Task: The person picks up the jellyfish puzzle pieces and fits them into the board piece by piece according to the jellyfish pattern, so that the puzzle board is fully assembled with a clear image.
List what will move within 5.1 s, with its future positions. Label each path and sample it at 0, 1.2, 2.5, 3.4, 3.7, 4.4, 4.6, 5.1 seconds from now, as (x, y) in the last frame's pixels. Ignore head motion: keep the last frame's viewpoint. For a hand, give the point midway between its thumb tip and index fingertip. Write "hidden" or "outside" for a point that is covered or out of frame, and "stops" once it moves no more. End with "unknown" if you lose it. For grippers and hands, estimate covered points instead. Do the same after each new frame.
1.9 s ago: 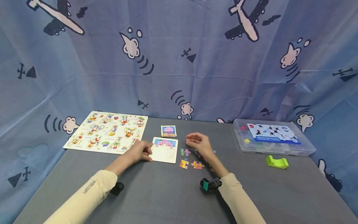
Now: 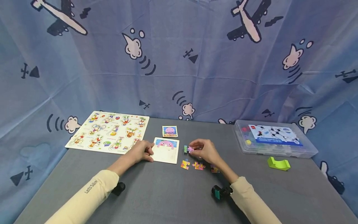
green and pink puzzle piece: (189, 149) (184, 148) (167, 147) (160, 147) (158, 148) stops
right hand: (196, 149) (192, 148) (176, 147) (168, 146) stops

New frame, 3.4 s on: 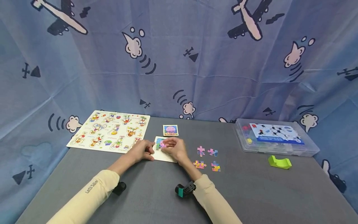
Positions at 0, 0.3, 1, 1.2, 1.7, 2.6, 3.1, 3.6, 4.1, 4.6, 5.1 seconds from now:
right hand: (169, 145) (168, 146) (167, 147) (167, 146) (166, 145) (172, 141) (186, 141) (202, 141) (210, 146) (209, 150) (207, 149)

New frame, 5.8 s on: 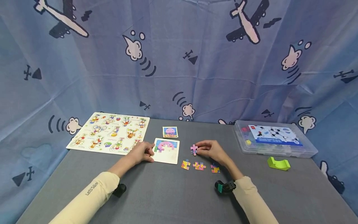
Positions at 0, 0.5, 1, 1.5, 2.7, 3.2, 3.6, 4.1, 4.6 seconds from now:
pink cross-shaped puzzle piece: (194, 149) (194, 149) (192, 147) (189, 147) (180, 147) (173, 148) (170, 149) (167, 149) (165, 150)
right hand: (202, 149) (202, 148) (201, 147) (198, 147) (189, 147) (182, 147) (179, 148) (177, 147) (175, 149)

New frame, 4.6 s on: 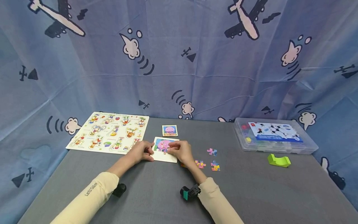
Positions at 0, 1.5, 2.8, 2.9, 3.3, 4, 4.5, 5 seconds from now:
right hand: (174, 148) (173, 146) (204, 143) (208, 143) (218, 144) (222, 151) stops

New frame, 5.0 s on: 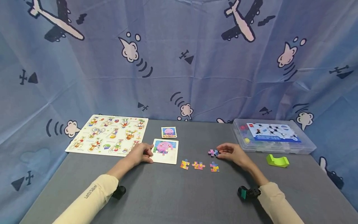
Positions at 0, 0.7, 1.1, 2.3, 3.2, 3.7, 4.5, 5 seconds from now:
pink and blue puzzle piece: (214, 152) (215, 150) (214, 149) (206, 147) (196, 147) (189, 146) (180, 146) (175, 148)
right hand: (223, 152) (226, 150) (225, 148) (217, 147) (207, 146) (200, 146) (191, 146) (185, 146)

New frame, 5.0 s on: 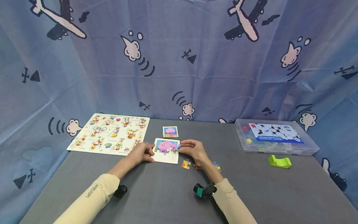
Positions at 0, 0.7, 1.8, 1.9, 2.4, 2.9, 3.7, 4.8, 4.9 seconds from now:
right hand: (186, 146) (182, 149) (181, 149) (181, 149) (181, 148) (190, 149) (195, 163) stops

